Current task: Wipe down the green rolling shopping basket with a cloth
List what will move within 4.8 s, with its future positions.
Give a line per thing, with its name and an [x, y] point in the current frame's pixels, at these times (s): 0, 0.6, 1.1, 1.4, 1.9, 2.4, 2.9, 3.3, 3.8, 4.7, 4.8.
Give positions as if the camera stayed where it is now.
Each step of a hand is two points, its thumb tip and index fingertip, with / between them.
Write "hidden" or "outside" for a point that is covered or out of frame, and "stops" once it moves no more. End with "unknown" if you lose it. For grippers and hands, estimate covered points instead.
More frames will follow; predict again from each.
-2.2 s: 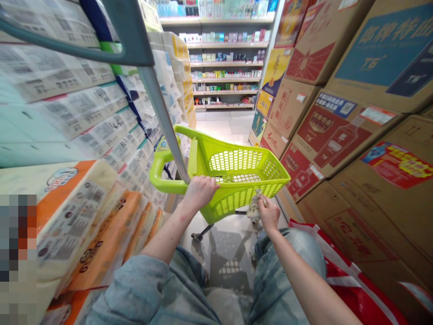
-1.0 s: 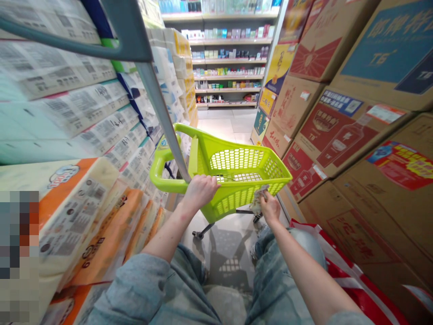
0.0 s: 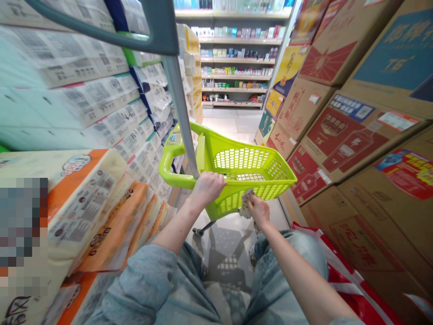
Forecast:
crumpled grayish cloth: [246, 202] [240, 206] [240, 206] [242, 208] [254, 178] [255, 182] [283, 179] [236, 177] [230, 182] [231, 179] [228, 180]
left hand: [226, 183]/[219, 184] [225, 183]/[219, 184] [226, 184]/[219, 184] [225, 184]/[218, 185] [226, 184]/[219, 185] [224, 183]/[217, 184] [225, 183]/[218, 184] [224, 181]/[217, 182] [221, 182]/[220, 178] [200, 169]/[188, 172] [200, 169]/[188, 172]
right hand: [249, 199]/[247, 198] [242, 203]/[239, 198] [242, 203]/[241, 200] [243, 206]/[240, 202] [255, 182]/[255, 171] [257, 184]/[249, 177] [285, 183]/[281, 177] [243, 186]/[236, 173] [230, 183]/[230, 178] [230, 181]/[228, 174] [225, 181]/[224, 174]

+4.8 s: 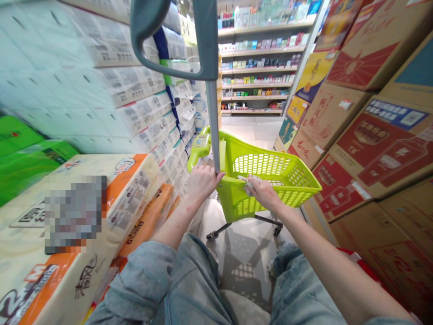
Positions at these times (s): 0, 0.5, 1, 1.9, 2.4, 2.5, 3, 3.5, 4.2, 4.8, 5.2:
green rolling shopping basket: [252, 178] [253, 178] [259, 175] [265, 172] [264, 170] [262, 170] [261, 172] stops
crumpled grayish cloth: [249, 186] [256, 186] [266, 181] [264, 193] [267, 193] [260, 199] [255, 205] [255, 202] [260, 189] stops
left hand: [224, 174]/[212, 176] [227, 176]/[215, 177] [245, 179]/[232, 181] [257, 176]/[243, 179] [257, 175]/[243, 178] [257, 175]/[243, 178] [255, 176]/[242, 180] [252, 175]/[239, 178] stops
right hand: [247, 187]/[245, 180] [252, 187]/[251, 182] [260, 185]/[256, 175] [256, 198]/[258, 187] [261, 196]/[261, 188] [256, 201]/[255, 192] [256, 202]/[253, 199] [256, 200]/[253, 197] [255, 196]/[252, 183] [255, 191]/[253, 176] [260, 189]/[257, 174]

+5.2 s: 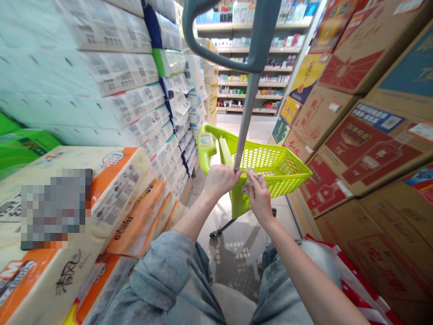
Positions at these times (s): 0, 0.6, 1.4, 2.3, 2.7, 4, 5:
crumpled grayish cloth: [252, 183] [248, 187] [240, 190] [240, 191] [241, 202] [248, 176] [242, 173]
right hand: [251, 185]/[248, 171] [248, 187]/[246, 181] [241, 193]/[236, 187] [238, 196]/[232, 191] [243, 205]/[236, 201] [251, 177]/[244, 173] [241, 173]/[234, 172]

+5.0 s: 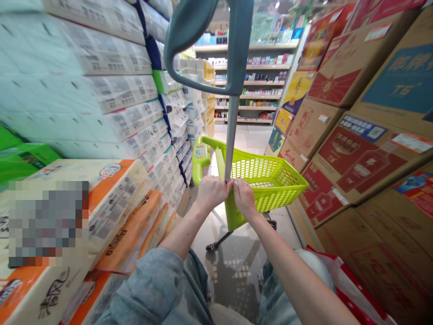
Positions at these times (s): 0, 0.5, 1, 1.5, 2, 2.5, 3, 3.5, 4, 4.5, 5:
green rolling shopping basket: [246, 181] [245, 179] [244, 178] [245, 173] [245, 173] [246, 176] [247, 174] [246, 172] stops
crumpled grayish cloth: [236, 183] [237, 181] [238, 179] [241, 183] [241, 182] [232, 179] [232, 178] [237, 175] [242, 170] [250, 132] [250, 116]
left hand: [233, 182]/[221, 186] [235, 184]/[222, 188] [232, 184]/[223, 186] [232, 186]/[226, 186] [221, 175]/[213, 184] [222, 175]/[215, 182] [225, 175]/[219, 181] [231, 175]/[225, 183] [234, 175]/[228, 183] [233, 173]/[227, 183] [230, 167]/[230, 183]
right hand: [235, 184]/[229, 183] [235, 175]/[231, 181] [238, 171]/[233, 177] [239, 171]/[235, 178] [239, 169]/[235, 176] [236, 181]/[232, 177] [240, 168]/[235, 165] [236, 172]/[237, 165] [241, 166]/[242, 162] [253, 125]/[247, 124] [251, 109]/[248, 111]

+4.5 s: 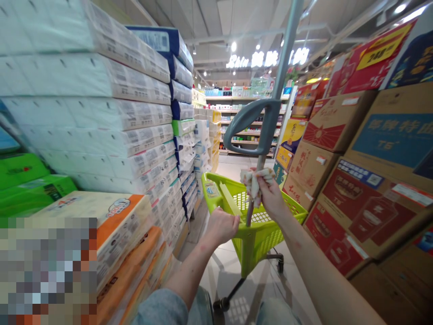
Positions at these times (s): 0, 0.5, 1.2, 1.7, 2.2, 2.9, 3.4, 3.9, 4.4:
green rolling shopping basket: [252, 214] [252, 215] [252, 216] [252, 218] [252, 216] [248, 215] [243, 209] [237, 208] [235, 206]
crumpled grayish cloth: [254, 181] [253, 169] [243, 220] [246, 223] [249, 226] [248, 241] [258, 243] [266, 239] [266, 239]
left hand: [238, 216]/[232, 226] [236, 210]/[235, 226] [233, 208]/[235, 225] [229, 209]/[229, 223] [227, 210]/[226, 228] [234, 213]/[233, 229] [246, 216]/[242, 228] [250, 220]/[245, 230] [252, 221]/[249, 230]
right hand: [257, 177]/[251, 172] [255, 166]/[251, 164] [241, 219]/[242, 215] [243, 225]/[242, 216] [247, 231]/[251, 217] [238, 247]/[246, 236] [248, 245]/[261, 236] [257, 244]/[268, 234] [261, 245]/[265, 238]

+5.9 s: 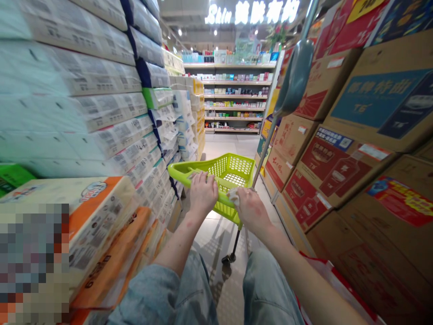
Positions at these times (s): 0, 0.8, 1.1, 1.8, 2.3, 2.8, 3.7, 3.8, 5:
green rolling shopping basket: [216, 182] [221, 183] [220, 183] [219, 183] [217, 184] [218, 184] [222, 184] [223, 183] [225, 181]
crumpled grayish cloth: [234, 196] [255, 188] [258, 188] [246, 184] [245, 186] [242, 188] [234, 190] [234, 189] [231, 181]
left hand: [216, 183]/[216, 177] [220, 178]/[222, 182] [214, 178]/[212, 184] [220, 182]/[217, 187] [218, 181]/[213, 188] [220, 182]/[215, 188] [221, 184]/[214, 194] [222, 185]/[215, 195] [228, 190]/[221, 198]
right hand: [236, 200]/[233, 193] [253, 187]/[249, 190] [256, 188]/[254, 187] [247, 184]/[248, 186] [247, 182]/[247, 184] [240, 191]/[238, 180] [236, 195]/[230, 181] [234, 191]/[232, 175] [229, 181]/[232, 183]

